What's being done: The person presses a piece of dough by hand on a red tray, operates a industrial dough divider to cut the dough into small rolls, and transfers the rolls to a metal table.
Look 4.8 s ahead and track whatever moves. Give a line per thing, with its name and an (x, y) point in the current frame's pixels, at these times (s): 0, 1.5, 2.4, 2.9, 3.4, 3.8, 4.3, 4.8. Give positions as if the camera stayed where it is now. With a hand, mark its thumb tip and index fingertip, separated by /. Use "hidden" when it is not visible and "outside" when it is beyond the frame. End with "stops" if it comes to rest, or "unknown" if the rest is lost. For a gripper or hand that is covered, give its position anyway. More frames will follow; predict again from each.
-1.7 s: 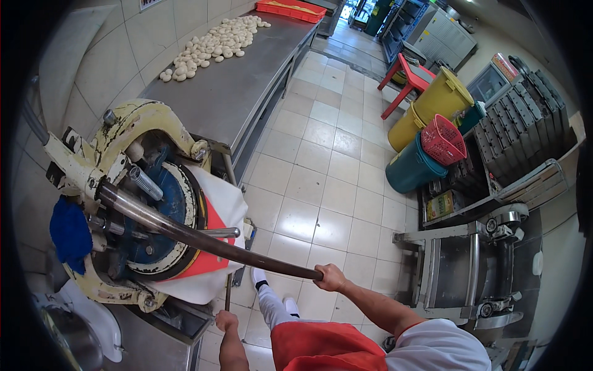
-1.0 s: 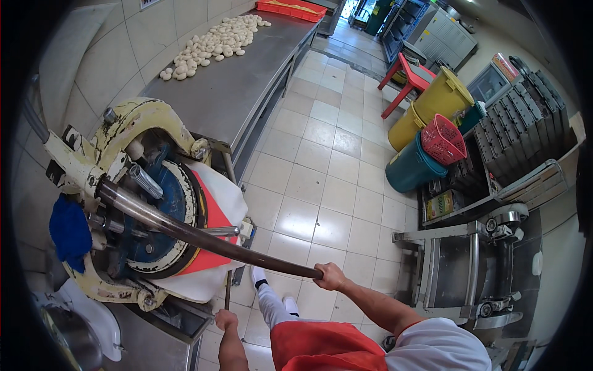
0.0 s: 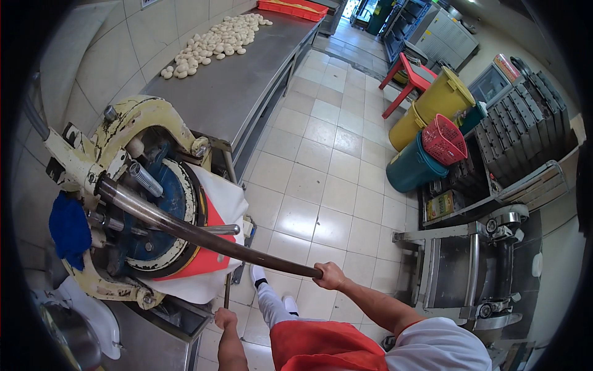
right hand: (314, 278)/(317, 273) (313, 278)/(317, 273) (314, 278)/(317, 272) (313, 279)/(317, 273) (313, 279)/(317, 274) (327, 281)/(330, 278) (329, 281)/(332, 278) (334, 281)/(338, 278)

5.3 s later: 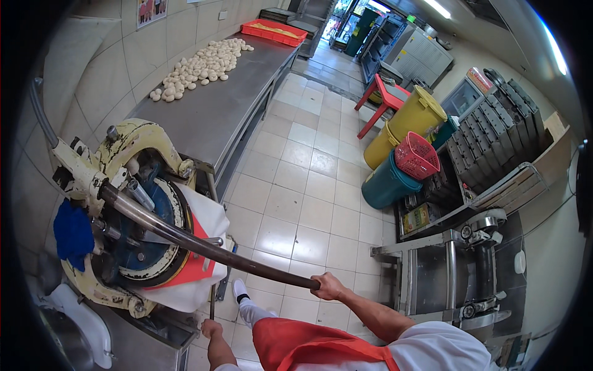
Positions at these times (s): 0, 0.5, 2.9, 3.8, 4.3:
red plastic dough tray: (197, 245) (197, 245) (199, 247) (289, 120) (214, 62)
batch of small dough rolls: hidden hidden (203, 246) (272, 133) (195, 60)
right hand: (313, 288)/(314, 286) (313, 288)/(316, 286) (254, 240)/(253, 242) (339, 143)/(337, 137) (240, 47)/(236, 44)

